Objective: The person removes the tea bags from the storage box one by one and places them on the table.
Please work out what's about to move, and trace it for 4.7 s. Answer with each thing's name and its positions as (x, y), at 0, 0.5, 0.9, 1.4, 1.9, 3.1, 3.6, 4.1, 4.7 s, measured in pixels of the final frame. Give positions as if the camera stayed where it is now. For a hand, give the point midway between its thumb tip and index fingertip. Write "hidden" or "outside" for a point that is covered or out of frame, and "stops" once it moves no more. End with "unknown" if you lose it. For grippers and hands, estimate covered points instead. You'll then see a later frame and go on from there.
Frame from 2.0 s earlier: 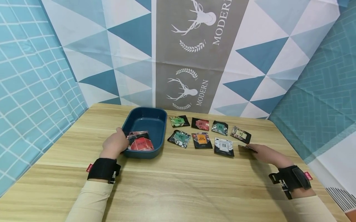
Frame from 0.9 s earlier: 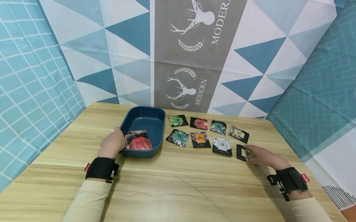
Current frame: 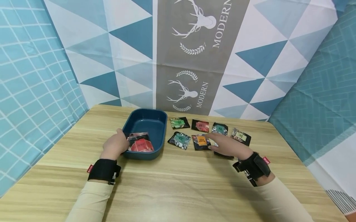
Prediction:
bright red and black tea bag: (141, 144) (141, 144) (141, 144) (141, 144) (138, 145) (141, 144) (146, 138) (159, 136) (177, 160)
right hand: (204, 143) (176, 140) (153, 140) (139, 143) (133, 144) (137, 143) (141, 132) (156, 132) (173, 155)

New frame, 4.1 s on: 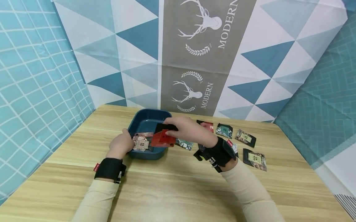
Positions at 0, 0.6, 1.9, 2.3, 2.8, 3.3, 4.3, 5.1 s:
bright red and black tea bag: (164, 136) (181, 161) (180, 164) stops
right hand: (161, 132) (178, 155) (173, 158) (173, 151) (156, 139) (145, 141) (139, 144) (140, 147)

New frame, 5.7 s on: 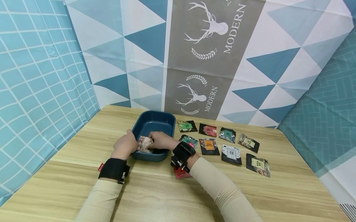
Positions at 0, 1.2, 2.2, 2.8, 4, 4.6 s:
beige patterned tea bag: (146, 144) (163, 133) (199, 158) (213, 170) (212, 172) (216, 169)
right hand: (143, 144) (162, 129) (198, 155) (211, 166) (208, 166) (187, 151)

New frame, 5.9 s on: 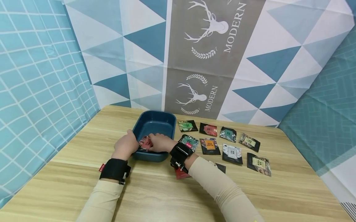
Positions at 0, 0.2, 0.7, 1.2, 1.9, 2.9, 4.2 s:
pinkish red floral tea bag: (146, 143) (146, 143) (144, 144) (146, 144) (154, 137) (191, 141) (244, 183)
right hand: (144, 145) (144, 146) (142, 143) (142, 138) (150, 128) (190, 137) (242, 178)

